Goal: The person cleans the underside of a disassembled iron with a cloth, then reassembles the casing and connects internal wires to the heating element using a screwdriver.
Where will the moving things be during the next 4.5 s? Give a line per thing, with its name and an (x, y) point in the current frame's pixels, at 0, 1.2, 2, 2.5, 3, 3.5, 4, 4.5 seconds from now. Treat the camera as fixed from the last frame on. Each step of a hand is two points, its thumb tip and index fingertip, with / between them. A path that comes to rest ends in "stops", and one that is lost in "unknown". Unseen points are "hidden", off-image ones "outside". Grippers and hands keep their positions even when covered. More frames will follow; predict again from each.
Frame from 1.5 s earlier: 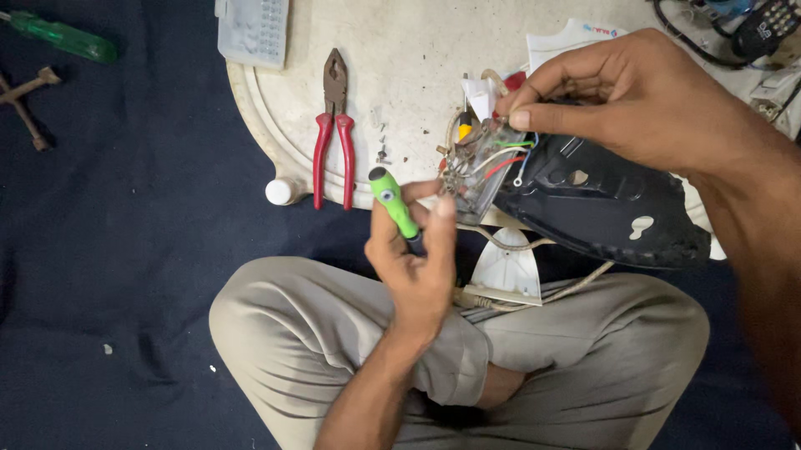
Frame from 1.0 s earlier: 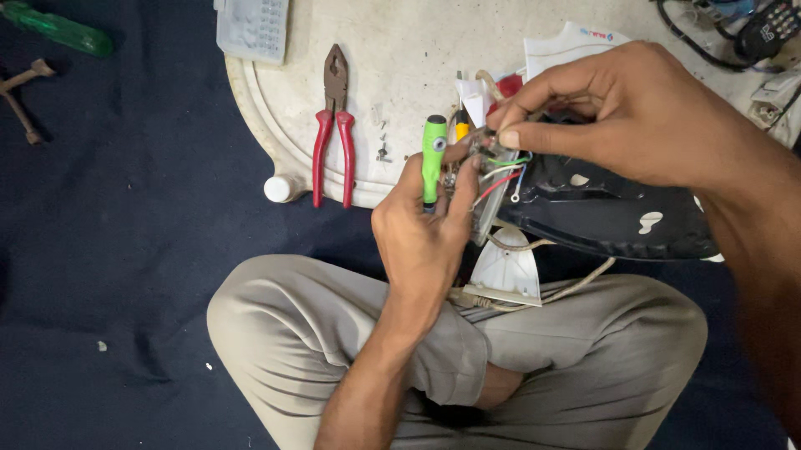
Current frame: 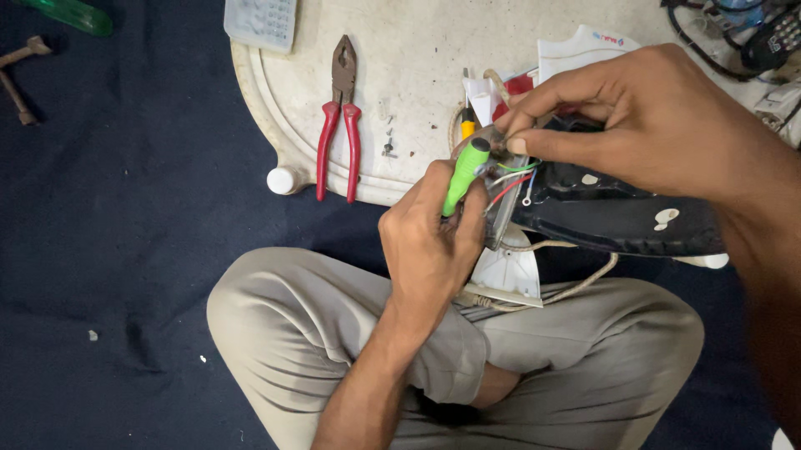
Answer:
light green screwdriver: (464, 176) (430, 176) (466, 176) (471, 175) (450, 175) (445, 165) (486, 155) (478, 164)
metal iron soleplate with wires: (503, 193) (481, 181) (503, 180) (505, 193) (501, 188) (502, 182) (574, 182) (545, 179)
black plastic iron cover: (619, 207) (607, 194) (622, 220) (620, 226) (627, 239) (610, 261) (696, 279) (666, 247)
left hand: (477, 180)/(462, 171) (470, 169)/(452, 176) (478, 183)/(469, 144) (476, 194)/(462, 151) (471, 172)/(463, 153) (474, 158)/(471, 164) (525, 159)/(531, 149) (515, 160)/(520, 162)
right hand: (529, 146)/(513, 120) (491, 144)/(482, 119) (518, 136)/(517, 118) (527, 147)/(526, 133) (519, 145)/(513, 122) (529, 132)/(525, 109) (616, 132)/(615, 103) (575, 136)/(572, 112)

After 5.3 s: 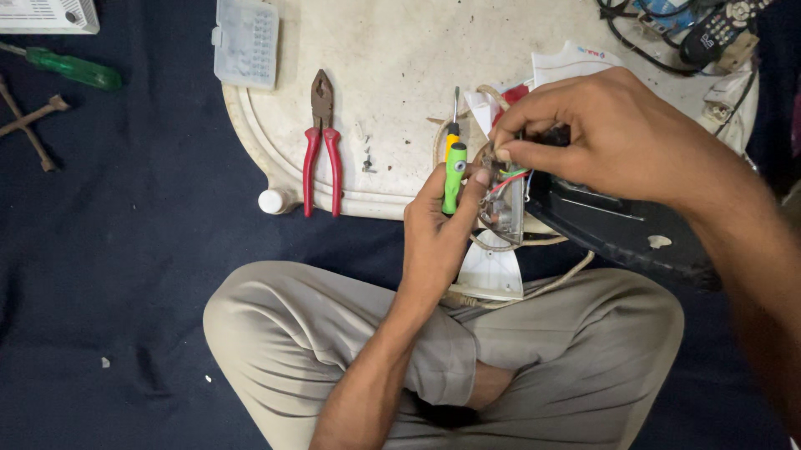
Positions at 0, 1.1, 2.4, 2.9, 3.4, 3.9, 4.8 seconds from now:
light green screwdriver: (454, 177) (452, 184) (446, 183) (452, 184) (450, 185) (445, 186) (438, 184)
black plastic iron cover: (619, 222) (625, 216) (626, 208) (632, 215) (634, 214) (630, 213) (624, 213)
left hand: (481, 175)/(485, 177) (480, 180)/(478, 190) (471, 179)/(467, 189) (478, 180)/(468, 196) (477, 182)/(470, 198) (477, 185)/(472, 188) (472, 184)/(473, 180)
right hand: (506, 156)/(500, 136) (489, 165)/(490, 151) (479, 170)/(484, 154) (491, 164)/(486, 148) (486, 173)/(495, 161) (480, 176)/(486, 160) (473, 165)/(471, 151)

